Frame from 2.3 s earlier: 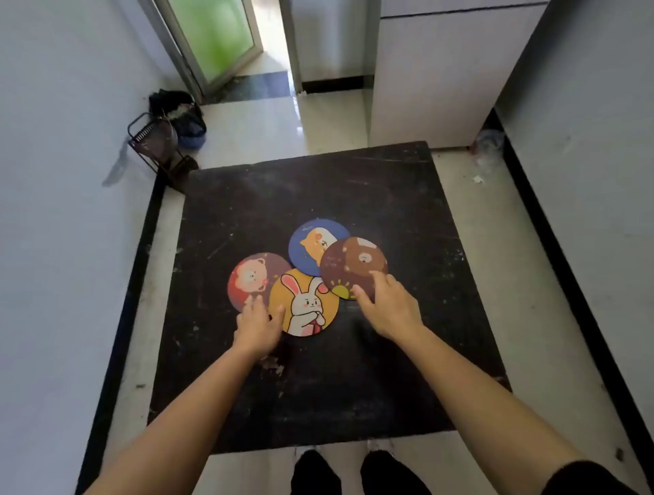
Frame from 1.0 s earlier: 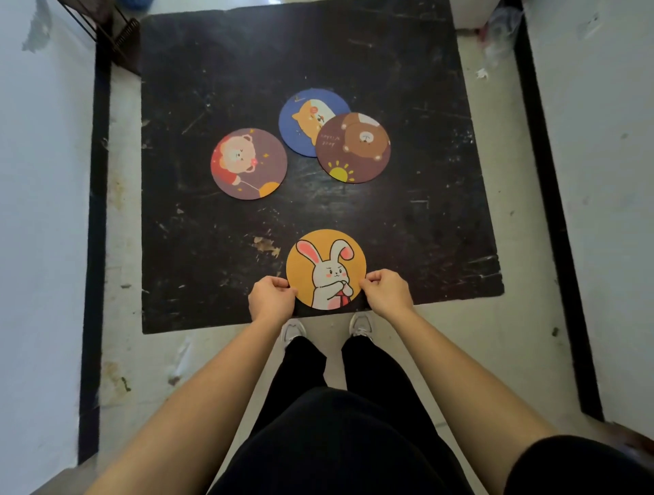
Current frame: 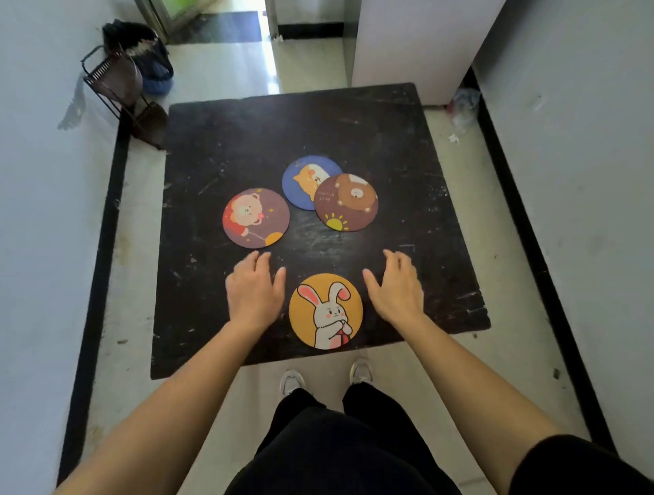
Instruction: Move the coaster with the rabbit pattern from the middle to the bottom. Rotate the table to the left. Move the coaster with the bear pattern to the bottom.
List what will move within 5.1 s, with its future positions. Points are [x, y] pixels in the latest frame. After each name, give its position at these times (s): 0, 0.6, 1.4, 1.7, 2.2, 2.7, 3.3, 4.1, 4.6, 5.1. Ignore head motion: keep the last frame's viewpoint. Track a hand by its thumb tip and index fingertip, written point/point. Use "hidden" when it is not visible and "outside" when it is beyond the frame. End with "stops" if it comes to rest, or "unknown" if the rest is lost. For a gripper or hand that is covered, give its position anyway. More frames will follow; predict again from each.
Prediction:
brown bear coaster with sun: [346, 202] [346, 202] [346, 202] [346, 202] [346, 202] [346, 202] [351, 202] [414, 193] [415, 195] [418, 191]
left hand: [281, 269]/[266, 256] [351, 179]/[322, 140] [574, 110]/[530, 80] [523, 77]/[477, 61] [420, 137]/[381, 140] [377, 181]/[367, 216] [375, 213]/[370, 226] [431, 214]/[420, 219] [430, 213]/[426, 223] [418, 201]/[406, 223]
right hand: [366, 271]/[388, 252] [456, 178]/[494, 133] [653, 97]/outside [588, 62]/[600, 16] [440, 73]/[423, 38] [365, 131]/[334, 115] [359, 178]/[345, 177] [423, 168]/[422, 166] [425, 166]/[427, 170] [419, 154]/[419, 158]

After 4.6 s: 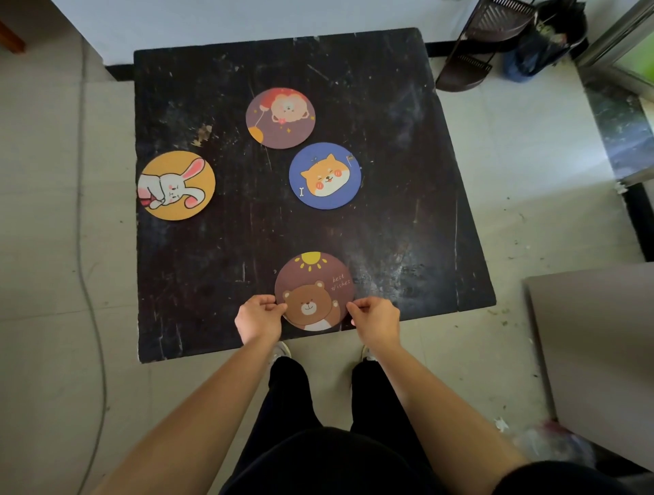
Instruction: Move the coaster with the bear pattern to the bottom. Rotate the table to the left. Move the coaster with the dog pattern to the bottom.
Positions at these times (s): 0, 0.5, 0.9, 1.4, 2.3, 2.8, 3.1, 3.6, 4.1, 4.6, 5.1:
blue dog coaster: [325, 176] [325, 176] [325, 176] [325, 176] [325, 176] [325, 176] [325, 176] [323, 176] [373, 158] [407, 164] [413, 162]
left hand: [285, 305]/[275, 302] [286, 280]/[267, 270] [312, 38]/outside outside outside [381, 4]/[319, 9] [337, 102]/[299, 128] [327, 185]/[314, 215] [380, 184]/[369, 206] [419, 190]/[422, 195] [422, 191]/[424, 195]
right hand: [350, 303]/[348, 309] [359, 291]/[362, 296] [476, 82]/[525, 18] outside outside outside [332, 25]/outside [348, 136]/[321, 134] [375, 128]/[351, 132] [396, 133]/[377, 137] [403, 134]/[384, 137]

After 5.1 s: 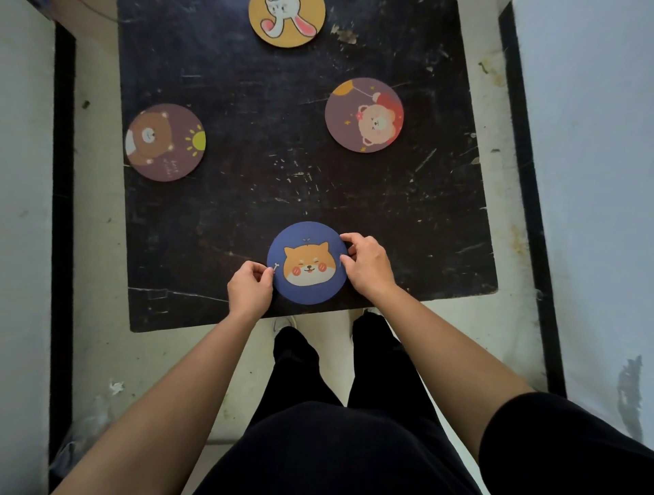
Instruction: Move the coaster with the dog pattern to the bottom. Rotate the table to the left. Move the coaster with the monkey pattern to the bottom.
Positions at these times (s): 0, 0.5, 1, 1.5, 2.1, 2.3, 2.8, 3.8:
mauve coaster with pink monkey and balloon: [364, 115] [364, 115] [364, 115] [364, 115] [364, 115] [364, 115] [364, 115] [419, 128]
left hand: [270, 268]/[267, 272] [263, 167]/[238, 129] [339, 87]/[304, 22] [543, 67]/[500, 1] [466, 42]/[415, 33] [423, 26]/[373, 25] [354, 88]/[323, 123] [439, 150]/[416, 164]
right hand: [342, 254]/[344, 234] [377, 158]/[405, 115] [510, 85]/outside outside outside outside outside [433, 84]/[403, 96]

